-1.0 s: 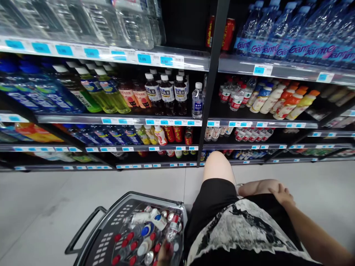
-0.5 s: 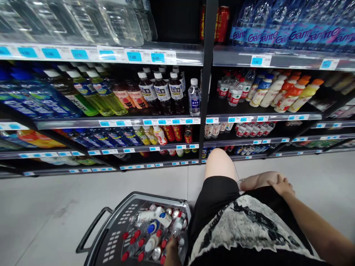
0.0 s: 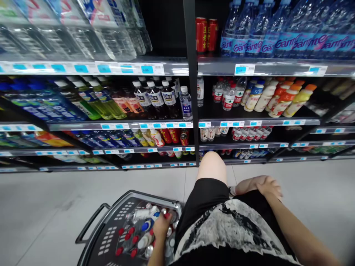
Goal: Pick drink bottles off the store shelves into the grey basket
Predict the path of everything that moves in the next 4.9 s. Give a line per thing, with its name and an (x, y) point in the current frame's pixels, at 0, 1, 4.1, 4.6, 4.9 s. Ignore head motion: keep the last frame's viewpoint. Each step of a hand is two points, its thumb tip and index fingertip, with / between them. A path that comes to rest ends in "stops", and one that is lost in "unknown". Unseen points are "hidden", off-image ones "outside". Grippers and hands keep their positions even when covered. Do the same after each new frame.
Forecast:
small red-capped water bottle: hidden (210, 171) (220, 98) stops
right hand: (258, 180)/(269, 179) (273, 183)/(283, 186) (272, 186)/(278, 189) (272, 186)/(274, 188) unknown

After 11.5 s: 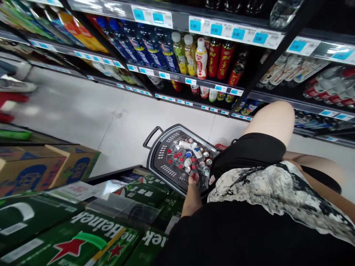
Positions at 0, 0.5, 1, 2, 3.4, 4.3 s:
small red-capped water bottle: (194, 174) (189, 170) (183, 166) (294, 144) (308, 144) (328, 124)

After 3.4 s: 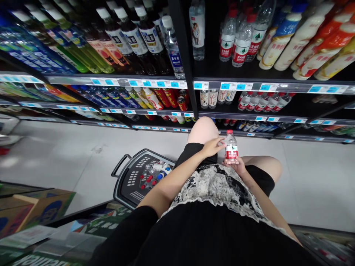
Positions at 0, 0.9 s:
small red-capped water bottle: (231, 149) (224, 133)
right hand: (235, 156)/(225, 158) (240, 148)/(234, 147)

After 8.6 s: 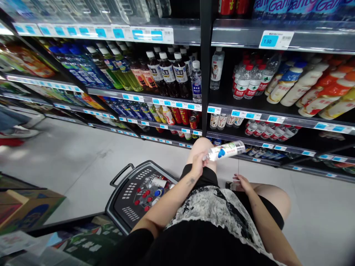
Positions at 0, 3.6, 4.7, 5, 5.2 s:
white-capped clear bottle with white and blue label: (225, 151) (229, 158) (233, 123) (228, 122) (228, 122)
left hand: (206, 152)/(209, 155) (235, 160)/(231, 154) (233, 129)/(228, 120) (232, 126)/(224, 119) (232, 127)/(224, 120)
right hand: (236, 173)/(233, 176) (225, 174)/(231, 163) (221, 175)/(222, 167) (220, 174)/(219, 168) (218, 173)/(217, 167)

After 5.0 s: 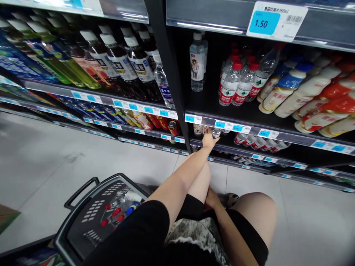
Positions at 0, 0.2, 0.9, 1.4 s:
left hand: (219, 137)/(211, 127) (219, 138)/(210, 129) (217, 150)/(216, 142) (219, 147)/(217, 139)

